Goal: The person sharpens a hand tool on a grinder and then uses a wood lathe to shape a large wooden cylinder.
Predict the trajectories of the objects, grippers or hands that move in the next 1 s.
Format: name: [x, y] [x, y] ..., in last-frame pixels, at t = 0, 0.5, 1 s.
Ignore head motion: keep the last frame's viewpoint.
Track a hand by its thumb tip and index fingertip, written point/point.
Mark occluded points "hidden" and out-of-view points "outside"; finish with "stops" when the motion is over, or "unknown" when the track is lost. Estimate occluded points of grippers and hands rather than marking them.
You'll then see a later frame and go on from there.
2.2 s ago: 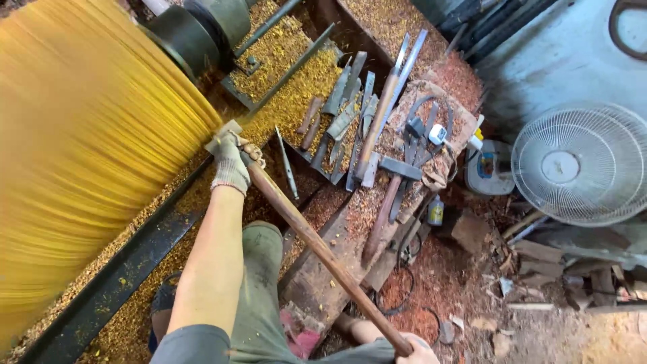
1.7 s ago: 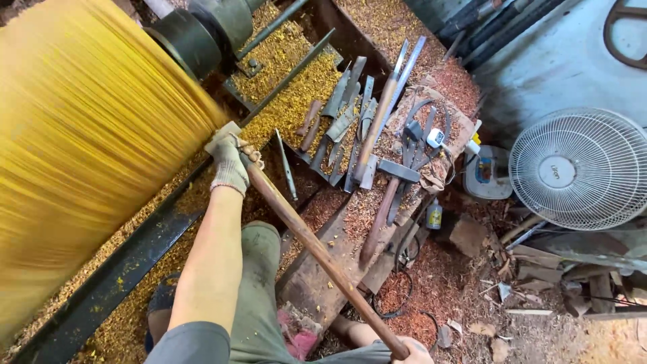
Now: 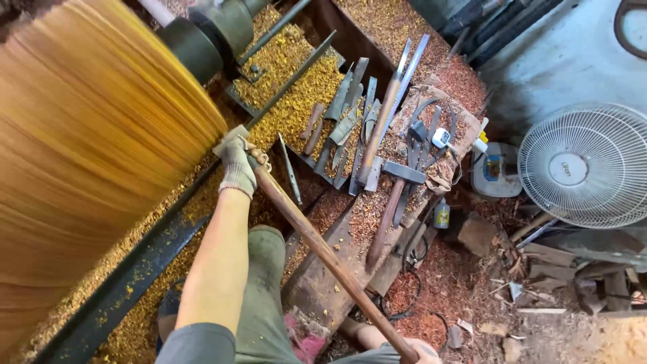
left hand: [245, 140]/[247, 145] [242, 133]/[245, 142] [238, 121]/[239, 140]

